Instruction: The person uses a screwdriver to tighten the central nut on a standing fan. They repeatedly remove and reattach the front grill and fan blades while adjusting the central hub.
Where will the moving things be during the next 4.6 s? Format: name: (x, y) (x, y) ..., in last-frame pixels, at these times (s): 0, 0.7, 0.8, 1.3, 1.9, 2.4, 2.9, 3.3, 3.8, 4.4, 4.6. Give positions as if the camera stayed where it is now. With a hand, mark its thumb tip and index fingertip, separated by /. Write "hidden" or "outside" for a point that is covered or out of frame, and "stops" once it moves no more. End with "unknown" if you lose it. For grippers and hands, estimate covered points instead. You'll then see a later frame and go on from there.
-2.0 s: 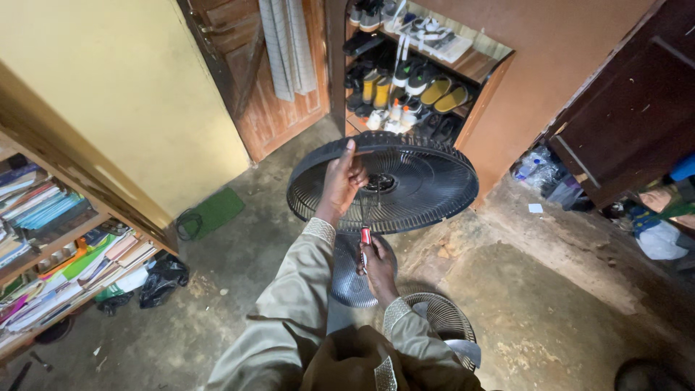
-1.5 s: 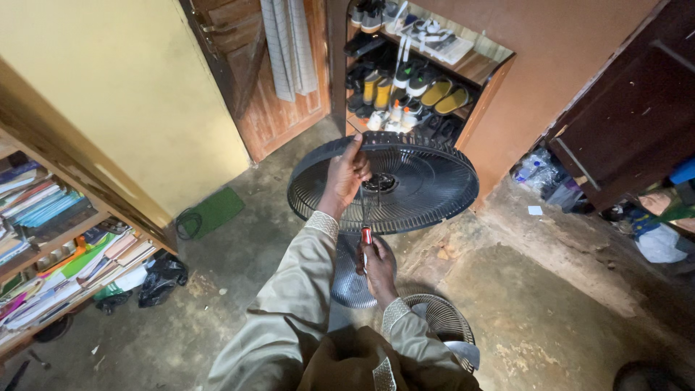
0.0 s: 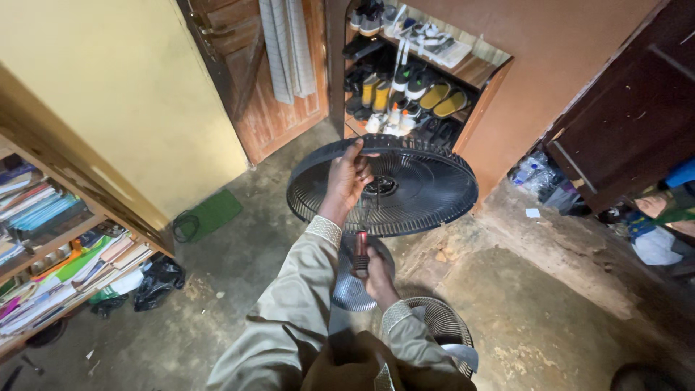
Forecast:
left hand: (359, 140)/(374, 155) (357, 142)/(353, 164) (358, 141)/(354, 164) (352, 204)/(341, 217) (360, 219)/(362, 229) (363, 216)/(362, 227) (362, 217)/(364, 226) (362, 216)/(363, 227) (368, 220)/(368, 227) (365, 215)/(364, 224) (363, 214)/(363, 226)
right hand: (369, 243)/(360, 240) (370, 245)/(371, 244) (365, 246)/(369, 240) (365, 239)/(366, 236) (367, 246)/(353, 248) (353, 251)/(361, 245) (366, 250)/(359, 248) (360, 249)/(351, 250) (350, 254)/(362, 248) (353, 252)/(367, 246) (368, 244)/(361, 246)

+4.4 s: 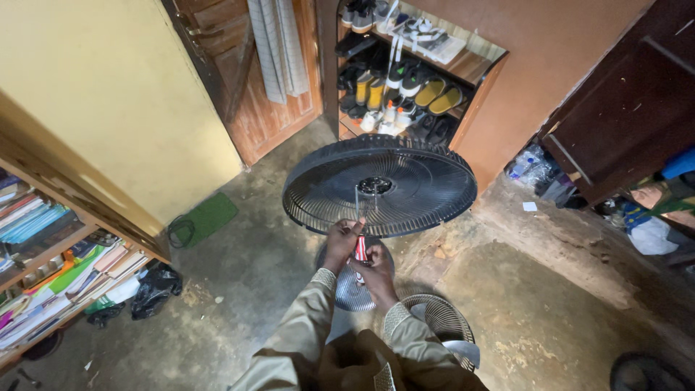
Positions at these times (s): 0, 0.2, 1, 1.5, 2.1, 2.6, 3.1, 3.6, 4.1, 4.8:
left hand: (361, 219)/(359, 228) (358, 219)/(359, 230) (356, 218)/(357, 224) (358, 217)/(356, 228) (359, 217)/(360, 223) (353, 211)/(360, 220) (356, 214)/(353, 223) (353, 211)/(357, 215) (351, 210)/(357, 216) (349, 204)/(358, 211)
right hand: (349, 258)/(364, 251) (364, 250)/(357, 252) (370, 249)/(350, 252) (349, 255)/(357, 250) (352, 256)/(357, 249) (361, 253)/(349, 251) (351, 257)/(351, 246) (354, 258)/(353, 253) (355, 255)/(346, 251) (352, 252)/(346, 248)

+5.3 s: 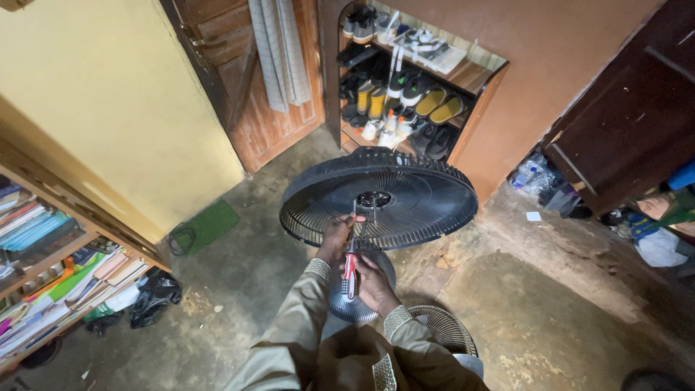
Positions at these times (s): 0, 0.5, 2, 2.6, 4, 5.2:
red and white handled screwdriver: (350, 255) (357, 257) (370, 282) (375, 307) (384, 272) (377, 258)
left hand: (354, 215)/(361, 219) (346, 202)/(355, 207) (352, 261)/(359, 256) (352, 284)/(370, 292) (349, 283)/(357, 294) (346, 253)/(359, 258)
right hand: (356, 259)/(350, 256) (357, 261)/(358, 256) (367, 290)/(369, 282) (369, 315)/(374, 303) (383, 281)/(382, 273) (376, 261)/(376, 256)

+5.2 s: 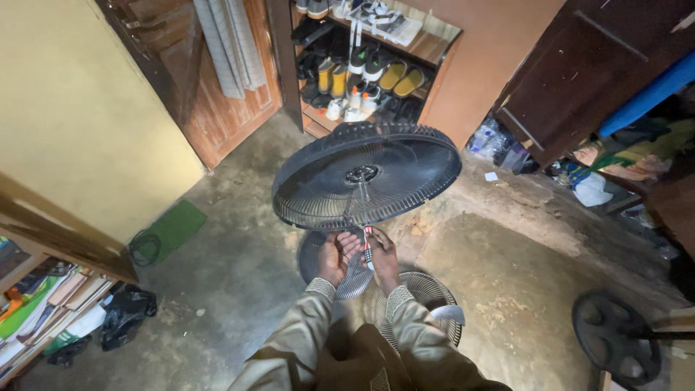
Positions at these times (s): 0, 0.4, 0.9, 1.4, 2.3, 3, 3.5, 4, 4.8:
left hand: (334, 231)/(347, 234) (335, 230)/(348, 233) (332, 230)/(347, 232) (333, 230)/(346, 232) (333, 229)/(347, 230) (335, 226)/(349, 228) (336, 226)/(351, 228) (336, 227)/(349, 229) (358, 195)/(361, 201)

